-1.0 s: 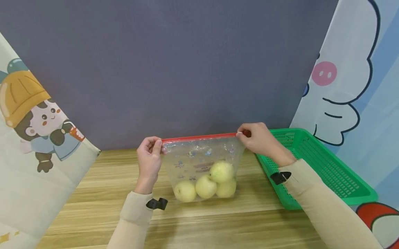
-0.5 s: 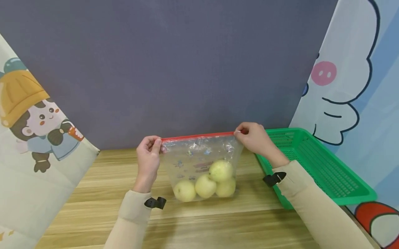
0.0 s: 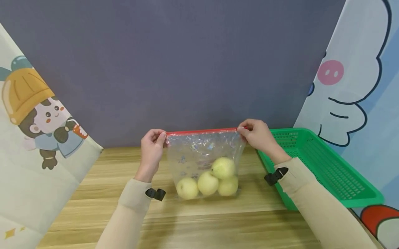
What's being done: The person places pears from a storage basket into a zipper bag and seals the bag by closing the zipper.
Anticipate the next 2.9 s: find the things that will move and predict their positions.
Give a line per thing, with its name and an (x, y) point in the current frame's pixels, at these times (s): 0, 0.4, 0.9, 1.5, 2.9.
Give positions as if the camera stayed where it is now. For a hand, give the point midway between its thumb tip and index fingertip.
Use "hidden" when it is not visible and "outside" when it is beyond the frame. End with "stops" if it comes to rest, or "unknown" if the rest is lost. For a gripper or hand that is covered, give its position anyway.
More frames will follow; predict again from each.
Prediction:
clear zipper bag of pears: (206, 164) (205, 159) (206, 146) (205, 143) (208, 175)
left hand: (166, 134) (167, 128) (172, 118) (171, 122) (182, 188)
right hand: (240, 130) (238, 125) (240, 116) (240, 120) (241, 190)

